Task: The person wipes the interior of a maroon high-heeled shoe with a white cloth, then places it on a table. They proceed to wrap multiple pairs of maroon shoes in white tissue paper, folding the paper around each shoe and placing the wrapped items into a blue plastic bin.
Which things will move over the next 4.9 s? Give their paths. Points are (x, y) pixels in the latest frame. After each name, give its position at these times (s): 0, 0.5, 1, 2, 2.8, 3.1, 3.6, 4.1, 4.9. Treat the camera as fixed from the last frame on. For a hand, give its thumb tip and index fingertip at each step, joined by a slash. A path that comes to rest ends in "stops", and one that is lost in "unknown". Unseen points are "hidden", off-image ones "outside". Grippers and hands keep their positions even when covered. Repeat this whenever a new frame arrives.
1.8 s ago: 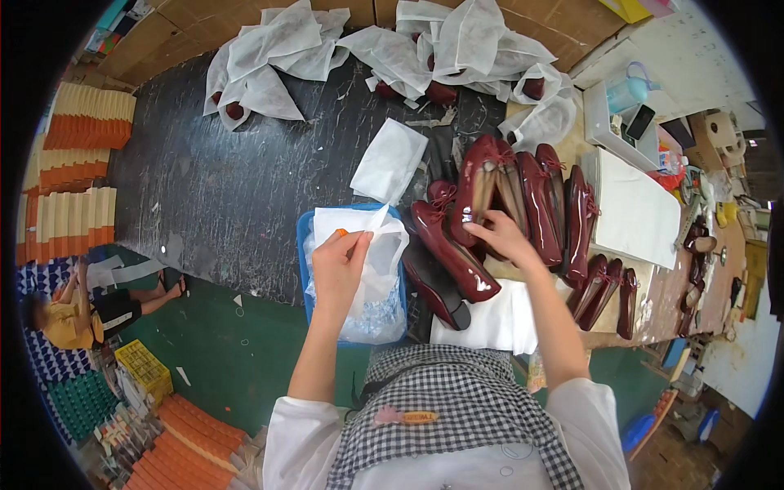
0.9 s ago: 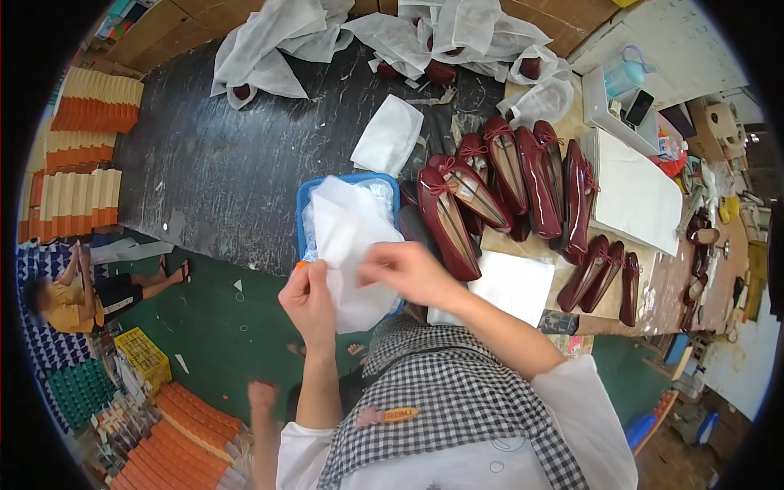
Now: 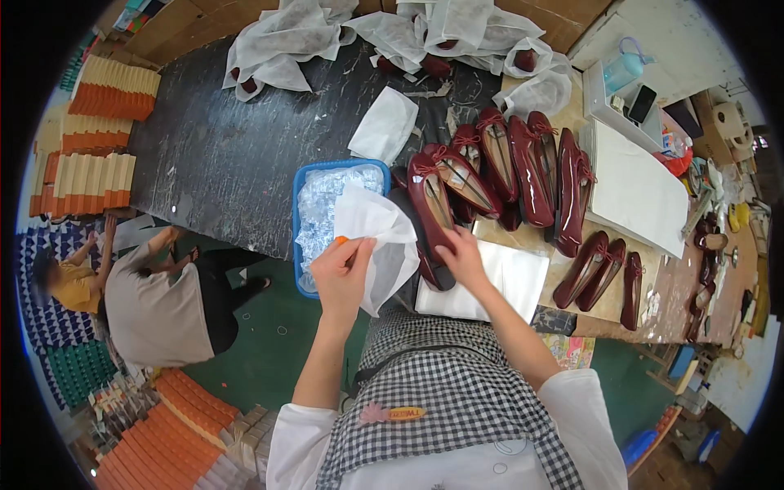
maroon patent shoe: (432, 208) (330, 140) (279, 29) hidden hidden hidden hidden hidden hidden
maroon patent shoe: (423, 245) (423, 245) (423, 245) (423, 245) (423, 245) (423, 245) hidden hidden (430, 325)
bunch of white tissue bags: (374, 243) (328, 233) (356, 223) hidden hidden hidden hidden hidden hidden
bunch of white tissue bags: (496, 282) (496, 282) (496, 282) (496, 282) (482, 278) (470, 285) (415, 325) (316, 268) (323, 278)
left hand: (365, 241)/(363, 242) (329, 253)/(334, 250) (341, 202)/(345, 208) (470, 300)/(475, 290) (506, 282)/(496, 285) (494, 272)/(489, 277) (393, 308)/(391, 302) (351, 280)/(345, 276) (378, 260)/(370, 251)
right hand: (442, 250)/(445, 229) (348, 196)/(346, 178) (468, 206)/(467, 188) (546, 274)/(544, 266) (529, 303)/(524, 292) (549, 300)/(544, 292) (424, 290)/(422, 283) (428, 282)/(430, 275) (517, 303)/(497, 282)

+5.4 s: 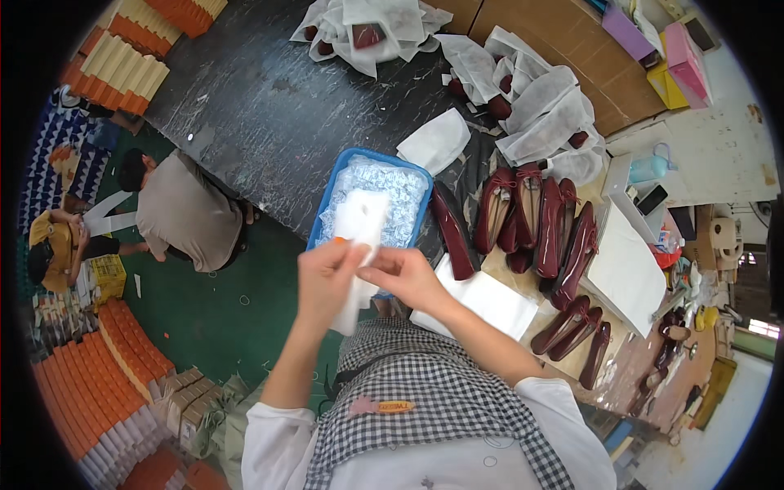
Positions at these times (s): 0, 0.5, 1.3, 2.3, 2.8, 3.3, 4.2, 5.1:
maroon patent shoe: (454, 230) hidden hidden hidden (463, 289) hidden hidden hidden
maroon patent shoe: (575, 255) (575, 255) (575, 255) (575, 255) (575, 255) (575, 255) (580, 253) (502, 253)
bunch of white tissue bags: (356, 249) (399, 248) (371, 285) (387, 251) (428, 220) (380, 213) (450, 237) (422, 207)
left hand: (363, 246)/(361, 251) (410, 252)/(410, 251) (382, 243)/(381, 243) (393, 209)/(384, 205) (433, 276)/(436, 261) (365, 203)/(368, 211) (440, 221)/(425, 226) (439, 201)/(431, 202)
right hand: (378, 257)/(375, 250) (427, 257)/(428, 254) (470, 272)/(478, 234) (520, 254)/(522, 234) (486, 301)/(481, 281) (398, 221)/(393, 219) (562, 275)/(576, 270) (531, 298)/(529, 290)

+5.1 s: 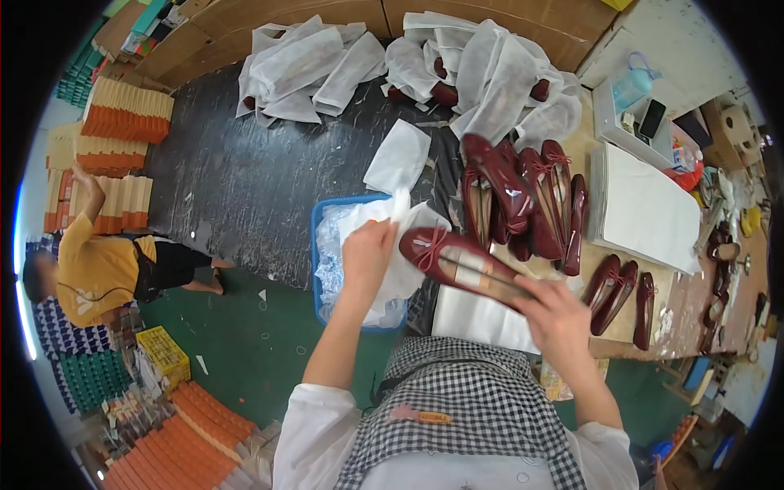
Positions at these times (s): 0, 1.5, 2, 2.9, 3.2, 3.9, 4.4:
maroon patent shoe: (497, 179) (497, 179) (497, 179) (420, 205) (453, 229) hidden hidden
maroon patent shoe: (540, 202) (540, 202) (540, 202) (540, 202) (540, 202) (540, 202) (505, 277)
bunch of white tissue bags: (382, 245) (355, 232) (384, 239) (356, 262) (358, 247) (415, 263) (426, 236)
left hand: (400, 230)/(396, 232) (308, 253)/(315, 266) (367, 239)/(361, 241) (330, 262)/(329, 273) (363, 246)/(359, 244) (385, 247)/(377, 264) (459, 253)/(447, 260)
right hand: (524, 300)/(519, 292) (347, 251)/(345, 239) (477, 233)/(482, 217) (432, 250)/(434, 230) (497, 276)/(484, 242) (517, 244)/(521, 235) (526, 301)/(528, 285)

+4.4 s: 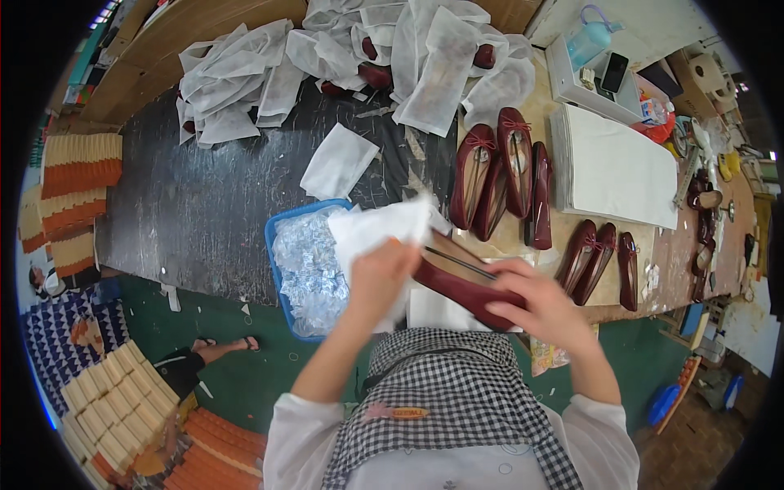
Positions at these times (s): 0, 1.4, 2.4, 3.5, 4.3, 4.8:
maroon patent shoe: (539, 196) (539, 196) (539, 196) (507, 234) hidden hidden
maroon patent shoe: (492, 196) (492, 196) (492, 196) (492, 196) (492, 196) (502, 295)
bunch of white tissue bags: (377, 243) (380, 248) (394, 258) (403, 244) (407, 251) (414, 239)
left hand: (416, 255)/(404, 263) (356, 237)/(360, 244) (377, 251)/(376, 268) (400, 222)/(394, 226) (379, 246)/(376, 255) (424, 265)/(421, 257)
right hand: (492, 298)/(493, 280) (458, 231)/(462, 216) (418, 267)/(415, 267) (528, 285)/(531, 267) (495, 241)/(501, 231) (543, 324)/(529, 288)

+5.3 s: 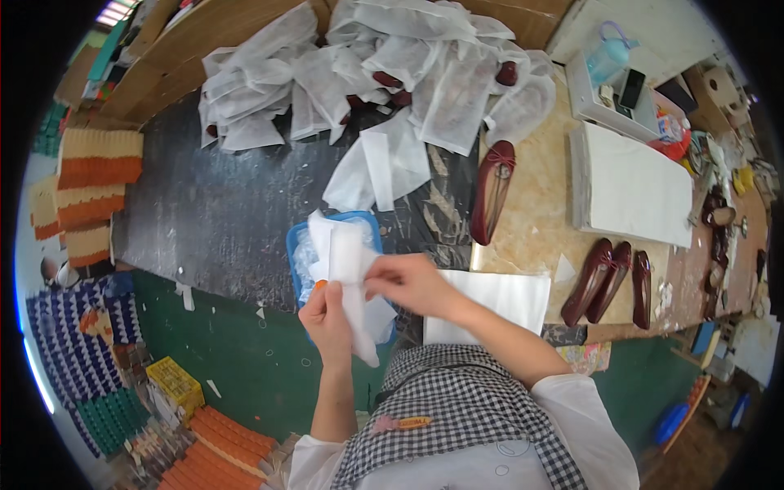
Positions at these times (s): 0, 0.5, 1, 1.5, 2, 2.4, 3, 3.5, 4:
maroon patent shoe: (492, 192) (492, 192) (477, 249) hidden hidden hidden hidden hidden hidden
maroon patent shoe: (587, 282) (587, 282) (587, 282) (587, 282) (587, 282) (587, 282) (587, 281) (546, 339) hidden
maroon patent shoe: (609, 282) (609, 282) (609, 282) (609, 282) (612, 283) (574, 351) (516, 132) hidden hidden
bunch of white tissue bags: (343, 276) (386, 264) (374, 274) (364, 320) (496, 317) (533, 315) (497, 335) (517, 312) (499, 333)
left hand: (326, 286)/(335, 295) (385, 259)/(385, 281) (379, 260)/(375, 261) (337, 313)/(348, 332) (498, 308)/(486, 317) (542, 335)/(534, 339) (508, 317)/(499, 328) (543, 338)/(539, 338) (483, 321)/(477, 337)
right hand: (378, 281)/(377, 276) (432, 265)/(438, 265) (516, 295)/(507, 254) (370, 329)/(377, 316) (589, 302)/(601, 293) (564, 346)/(553, 328) (567, 302)/(586, 287) (556, 341)/(546, 318) (575, 309)/(576, 300)

